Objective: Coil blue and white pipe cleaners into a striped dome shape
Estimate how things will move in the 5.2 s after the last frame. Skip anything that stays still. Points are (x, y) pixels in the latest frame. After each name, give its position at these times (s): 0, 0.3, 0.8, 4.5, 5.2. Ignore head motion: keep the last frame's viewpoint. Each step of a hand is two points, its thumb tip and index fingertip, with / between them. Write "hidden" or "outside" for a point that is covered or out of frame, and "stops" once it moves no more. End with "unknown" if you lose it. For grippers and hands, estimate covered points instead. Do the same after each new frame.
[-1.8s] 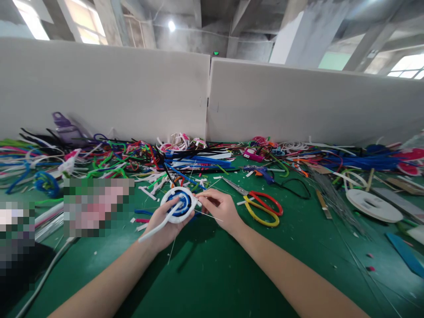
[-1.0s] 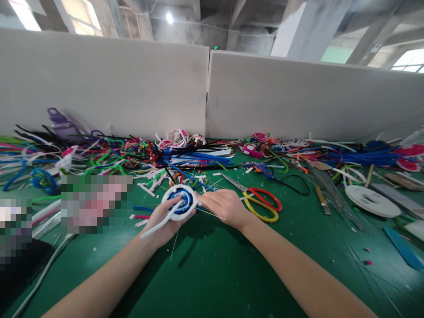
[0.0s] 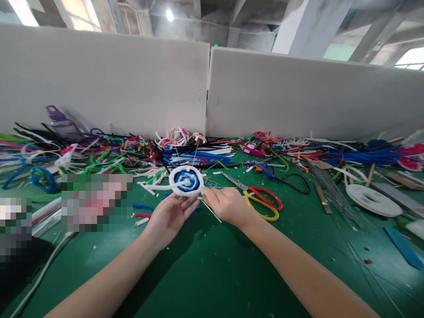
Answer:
blue and white pipe cleaner coil with wire spokes: (186, 181) (178, 189) (173, 189) stops
left hand: (186, 199)/(188, 189) (192, 196)/(198, 200) (193, 197)/(190, 209) unknown
right hand: (205, 196)/(206, 194) (202, 203)/(198, 194) (200, 204)/(196, 198) (198, 202)/(198, 206) (194, 207)/(194, 210)

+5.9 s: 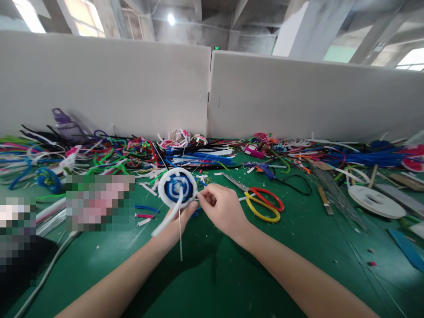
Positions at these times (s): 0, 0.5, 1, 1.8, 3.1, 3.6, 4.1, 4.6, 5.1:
blue and white pipe cleaner coil with wire spokes: (178, 188) (177, 186) (178, 188) (178, 186) (190, 190) (190, 190) (194, 190) (189, 190) (194, 193)
left hand: (195, 202)/(196, 198) (188, 196)/(191, 212) (190, 201)/(192, 212) (189, 201)/(186, 214) (191, 207)/(185, 218) (192, 207)/(186, 223) (194, 209)/(189, 221) (190, 206)/(185, 219) (194, 210)/(186, 225)
right hand: (201, 196)/(201, 203) (201, 201)/(204, 209) (199, 200)/(201, 208) (202, 199)/(197, 198) (202, 204)/(202, 206) (201, 206)/(205, 209) (202, 204)/(205, 212) (200, 212)/(195, 209) (197, 214)/(203, 212)

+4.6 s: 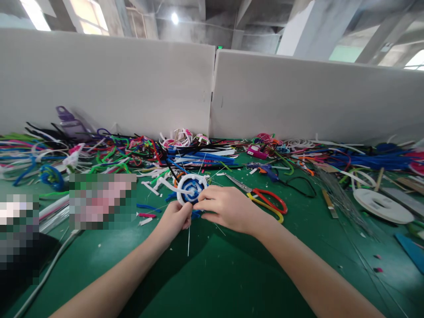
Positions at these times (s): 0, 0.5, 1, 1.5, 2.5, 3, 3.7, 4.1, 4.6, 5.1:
blue and white pipe cleaner coil with wire spokes: (191, 190) (196, 193) (196, 191) (185, 182) (201, 191) (193, 200) (193, 200) (190, 200) (188, 203) (187, 205)
left hand: (193, 206)/(187, 219) (196, 211)/(189, 226) (197, 208)/(190, 224) (186, 195)/(187, 208) (191, 193)/(197, 183) (193, 197)/(191, 184) (192, 197)/(193, 188) (188, 199)/(190, 194) stops
right hand: (203, 213)/(197, 210) (199, 215)/(206, 213) (203, 201)/(207, 204) (209, 183)/(210, 190) (206, 190)/(209, 199) (203, 192)/(206, 198) (207, 193)/(204, 197) (201, 200)/(208, 202) (203, 198)/(206, 203) (201, 201)/(205, 205)

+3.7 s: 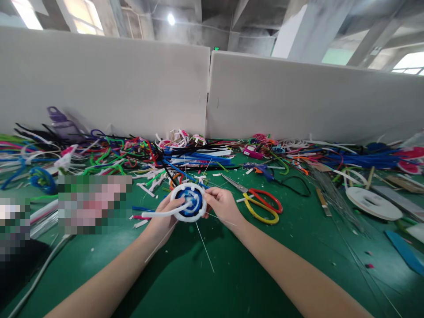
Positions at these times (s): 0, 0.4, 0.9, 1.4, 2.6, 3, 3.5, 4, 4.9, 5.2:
blue and white pipe cleaner coil with wire spokes: (188, 201) (186, 202) (183, 204) (182, 207) (197, 197) (201, 194) (191, 211) (195, 205) (194, 217) (194, 218)
left hand: (187, 199)/(188, 189) (183, 200)/(186, 195) (184, 202)/(187, 196) (183, 202)/(186, 198) (191, 202)/(186, 185) (186, 202)/(184, 174) (180, 192)/(184, 189) (178, 188)/(186, 183) (190, 202)/(198, 194) (191, 203)/(198, 194)
right hand: (202, 194)/(200, 198) (196, 201)/(203, 203) (198, 199)/(202, 204) (196, 202)/(201, 206) (204, 191)/(202, 196) (207, 189)/(204, 190) (197, 203)/(194, 206) (201, 196)/(197, 199) (197, 203)/(199, 215) (196, 204)/(199, 216)

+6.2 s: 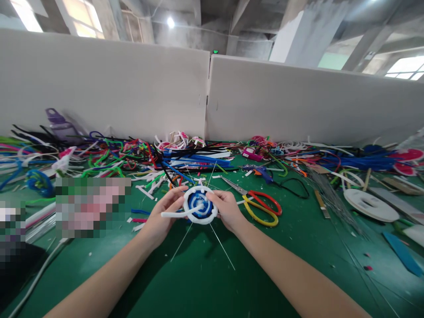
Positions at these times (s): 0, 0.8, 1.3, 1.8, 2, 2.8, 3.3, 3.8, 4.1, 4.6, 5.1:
blue and white pipe cleaner coil with wire spokes: (201, 205) (199, 213) (196, 220) (200, 210) (203, 207) (186, 194) (185, 194) (179, 193) (176, 192) (180, 193) (187, 196)
scissors with red and yellow handles: (252, 201) (252, 201) (252, 201) (252, 201) (252, 201) (252, 201) (251, 199) (262, 181) (261, 185) (238, 203) (235, 205)
left hand: (186, 197)/(187, 190) (184, 198)/(189, 189) (187, 205)/(187, 202) (184, 196)/(191, 192) (189, 202)/(196, 200) (181, 198)/(180, 189) (180, 199)/(180, 192) (175, 196)/(174, 188) (173, 194)/(172, 188) (181, 198)/(175, 191) (191, 204)/(184, 194)
right hand: (206, 192)/(207, 203) (199, 201)/(201, 211) (196, 206)/(196, 213) (201, 198)/(199, 205) (203, 195)/(203, 201) (253, 187)/(253, 182) (263, 208)/(260, 202) (259, 189)/(262, 181) (251, 190)/(261, 180) (230, 210)/(243, 197) (226, 211)/(239, 200)

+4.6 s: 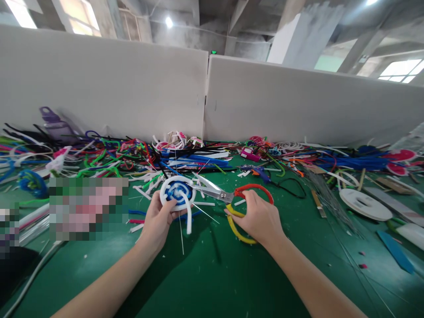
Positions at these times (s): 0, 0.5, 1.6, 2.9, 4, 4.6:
blue and white pipe cleaner coil with wire spokes: (178, 193) (186, 196) (185, 198) (190, 204) (186, 199) (199, 209)
scissors with red and yellow handles: (237, 203) (233, 205) (232, 207) (230, 209) (252, 192) (242, 201)
left hand: (179, 198)/(173, 191) (189, 204)/(182, 194) (189, 202)/(190, 194) (197, 209)/(196, 200) (191, 204)/(188, 195) (201, 211)/(202, 210)
right hand: (228, 210)/(241, 197) (224, 211)/(238, 199) (224, 212)/(238, 203) (225, 210)/(238, 205) (248, 197)/(256, 197) (227, 210)/(218, 207)

